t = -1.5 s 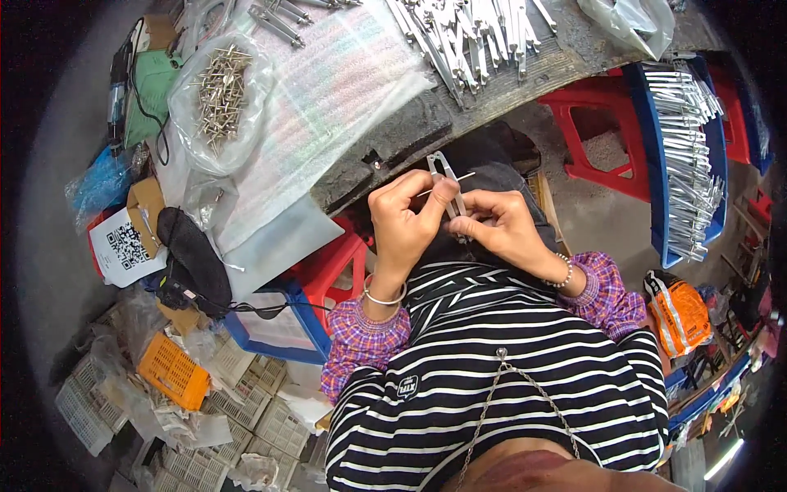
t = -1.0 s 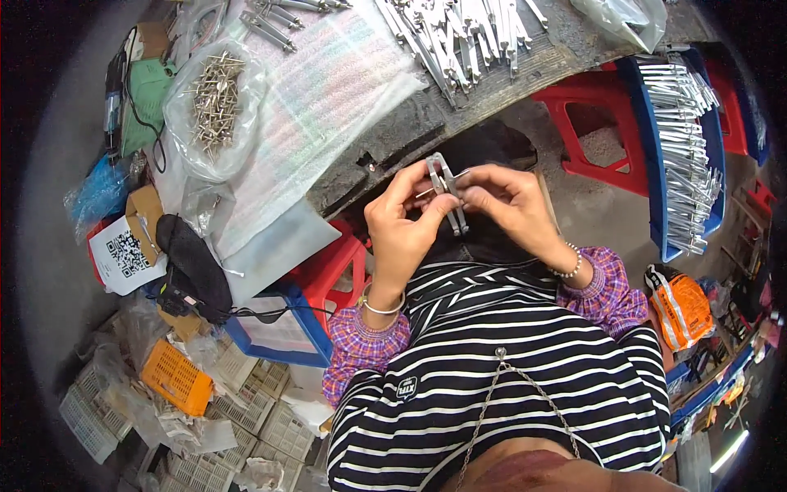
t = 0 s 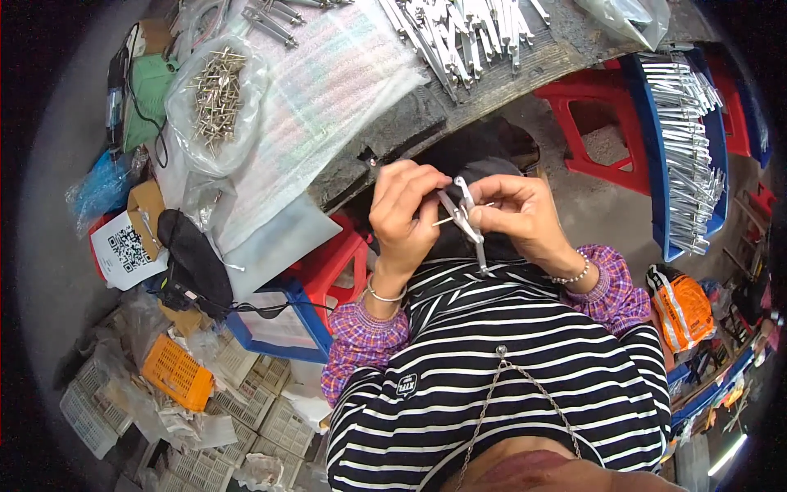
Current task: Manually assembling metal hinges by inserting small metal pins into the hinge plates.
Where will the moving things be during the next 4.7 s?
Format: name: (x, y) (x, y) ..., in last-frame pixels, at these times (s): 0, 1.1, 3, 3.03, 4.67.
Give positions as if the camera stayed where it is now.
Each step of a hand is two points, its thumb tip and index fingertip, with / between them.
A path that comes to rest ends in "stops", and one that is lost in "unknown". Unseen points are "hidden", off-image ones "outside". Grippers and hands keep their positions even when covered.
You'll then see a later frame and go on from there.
silver metal hinge arm: (457, 216) (461, 198) (337, 204) (338, 206) (405, 192)
silver metal hinge arm: (473, 221) (473, 197) (353, 81) (352, 83) (370, 83)
thin metal pin with center disc: (464, 214) (468, 195) (331, 192) (332, 194) (451, 163)
left hand: (429, 194)/(439, 179) (466, 218)/(453, 185) (326, 197)/(321, 181) (327, 198)/(322, 183) (403, 186)/(398, 173)
right hand: (473, 214)/(465, 197) (475, 203)/(473, 187) (368, 74)/(358, 65) (369, 76)/(358, 67) (455, 175)/(452, 158)

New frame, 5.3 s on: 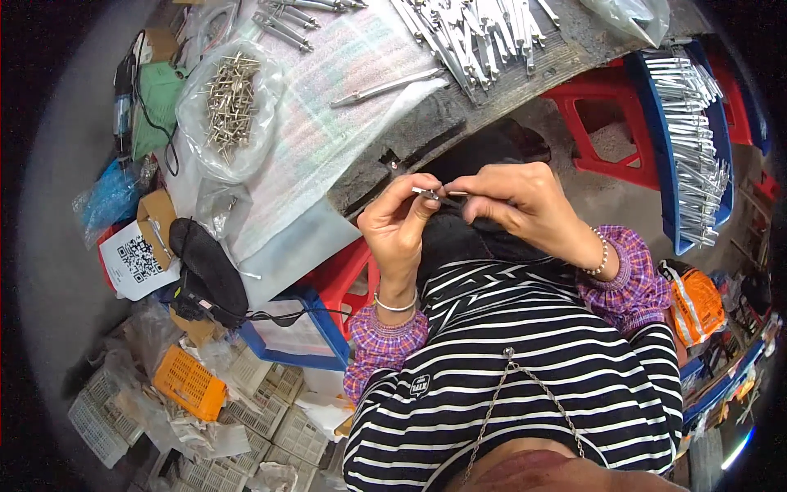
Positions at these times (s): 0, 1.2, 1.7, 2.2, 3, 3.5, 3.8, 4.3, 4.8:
silver metal hinge arm: (429, 194) (448, 199) (426, 212) (405, 210) (341, 215) (361, 191) (411, 198) hidden hidden
silver metal hinge arm: (386, 87) (386, 87) (386, 87) (386, 87) (367, 90) (403, 126) (472, 211) (479, 224) (477, 224)
thin metal pin with center disc: (455, 193) hidden (428, 204) (406, 207) (362, 218) (385, 203) hidden hidden hidden
left hand: (438, 195)/(433, 183) (436, 205)/(434, 195) (421, 207)/(418, 190) (402, 203)/(398, 187) (342, 213)/(342, 203) (362, 198)/(363, 186) (436, 202)/(437, 185) (458, 217)/(465, 200) (454, 216)/(461, 201)
right hand: (467, 212)/(462, 190) (479, 224)/(460, 202) (440, 216)/(439, 207) (409, 213)/(414, 210) (386, 81)/(364, 74) (395, 112)/(381, 102) (467, 189)/(452, 193) (473, 203)/(454, 208) (473, 202)/(464, 215)

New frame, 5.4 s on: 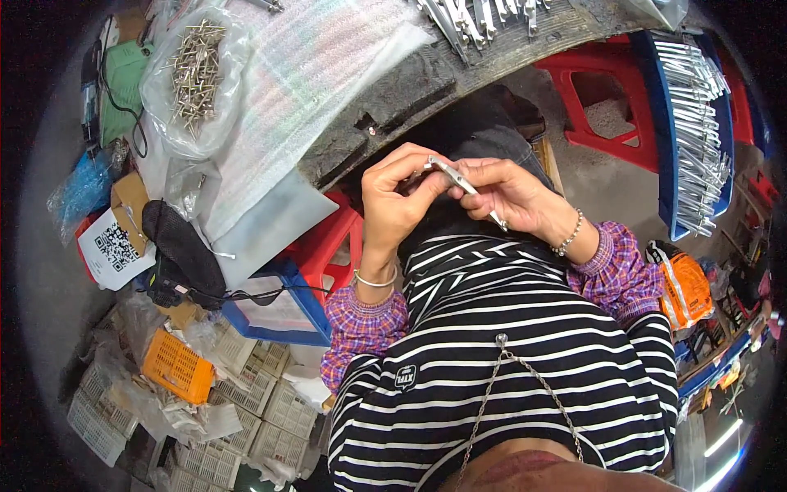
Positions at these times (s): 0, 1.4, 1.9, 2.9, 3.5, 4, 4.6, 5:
silver metal hinge arm: hidden hidden hidden (416, 185) (405, 177) (406, 179) (422, 175) (432, 177)
silver metal hinge arm: (467, 188) (471, 176) (470, 180) (465, 184) (461, 188) (463, 186) (472, 178) (476, 173)
thin metal pin with center disc: hidden (443, 162) (445, 172) (437, 178) (421, 178) (423, 177) (438, 175) (449, 174)
left hand: (446, 176)/(446, 166) (445, 163)/(437, 158) (442, 171)/(439, 163) (442, 174)/(437, 169) (445, 175)/(428, 154) (446, 180)/(433, 161) (450, 176)/(451, 164) (444, 181)/(441, 165)
right hand: (462, 167)/(456, 175) (476, 162)/(457, 163) (474, 166)/(453, 168) (466, 175)/(455, 174) (462, 181)/(450, 176) (464, 191)/(447, 176) (474, 175)/(458, 162) (479, 170)/(463, 157)

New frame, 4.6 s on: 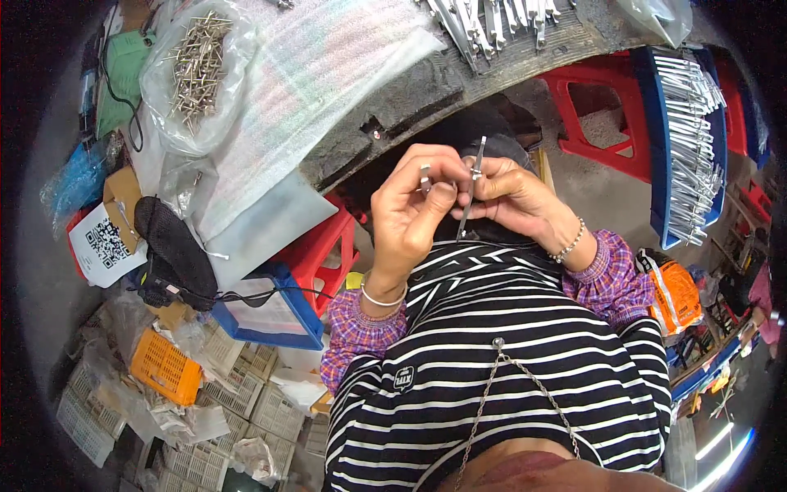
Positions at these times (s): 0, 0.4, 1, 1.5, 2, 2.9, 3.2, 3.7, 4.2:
silver metal hinge arm: (425, 181) (433, 183) (440, 184) (417, 183) (434, 168) (449, 162) (450, 154) (441, 162) (440, 166)
silver metal hinge arm: (472, 186) (476, 181) (476, 167) (467, 182) (470, 173) (476, 170) (477, 163) (467, 171) (468, 166)
thin metal pin with center disc: (440, 182) (451, 181) (453, 184) (442, 178) (453, 171) (463, 165) (462, 159) (454, 165) (454, 161)
left hand: (453, 183)/(455, 172) (445, 187)/(443, 172) (443, 189)/(445, 174) (436, 185)/(438, 171) (449, 178)/(441, 159) (447, 171)/(438, 154) (451, 168)/(443, 151) (447, 167)/(436, 148) (449, 167)/(437, 144)
right hand: (475, 183)/(459, 169) (479, 177)/(464, 164) (472, 181)/(467, 165) (467, 177)/(457, 167) (468, 172)/(463, 159) (469, 170)/(462, 154) stops

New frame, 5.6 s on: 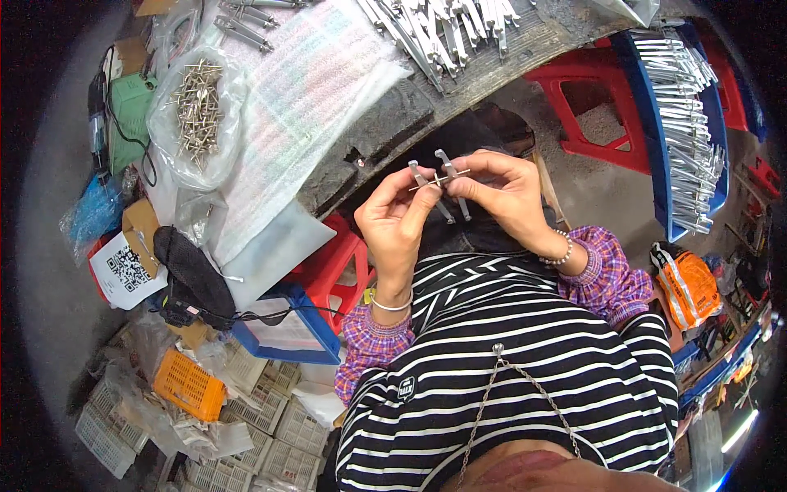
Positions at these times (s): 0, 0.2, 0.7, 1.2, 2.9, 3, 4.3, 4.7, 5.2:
silver metal hinge arm: (428, 188) (430, 191) (433, 185) (431, 185) (427, 186) (429, 187) (417, 212) (450, 234) (412, 171)
silver metal hinge arm: (454, 183) (451, 189) (453, 183) (451, 182) (440, 183) (441, 183) (462, 236) (460, 191) (428, 169)
thin metal pin with center disc: (438, 181) (444, 186) (446, 178) (441, 175) (432, 178) (434, 178) (454, 235) (460, 197) hidden
left hand: (435, 189)/(424, 170) (436, 192)/(428, 174) (436, 189)/(421, 165) (431, 186)/(420, 168) (428, 184)/(417, 166) (429, 184)/(418, 167) (411, 183)/(368, 140) (459, 221)/(423, 158) (425, 189)/(409, 164)
right hand: (454, 186)/(450, 170) (452, 193)/(450, 178) (451, 185)/(450, 171) (448, 184)/(444, 169) (443, 195)/(442, 170) (445, 195)/(442, 168) (464, 242)/(457, 225) (469, 205)/(467, 189) (445, 193)/(441, 175)

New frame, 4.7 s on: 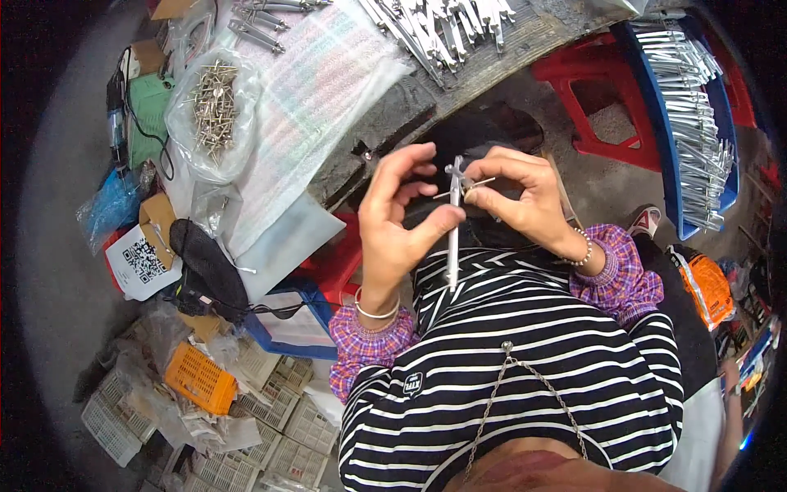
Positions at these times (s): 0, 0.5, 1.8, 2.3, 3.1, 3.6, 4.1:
silver metal hinge arm: (454, 224) (419, 164) (407, 159) (410, 162) (428, 156) (447, 176) (434, 169)
silver metal hinge arm: (465, 182) (434, 162) (426, 158) (422, 163) (442, 154) (461, 175) (452, 172)
thin metal pin with center disc: (465, 188) hidden (419, 163) (419, 165) (439, 167) (451, 168) (442, 165)
left hand: (463, 210)/(428, 150) (431, 181)/(416, 157) (412, 168)/(399, 144) (424, 173)/(408, 149) (440, 174)/(428, 150) (448, 180)/(437, 153) (441, 176)/(429, 152)
right hand: (474, 196)/(472, 181) (451, 185)/(447, 168) (440, 197)/(435, 182) (438, 200)/(434, 185) (459, 181)/(454, 160) (463, 178)/(458, 158) (457, 198)/(449, 179)

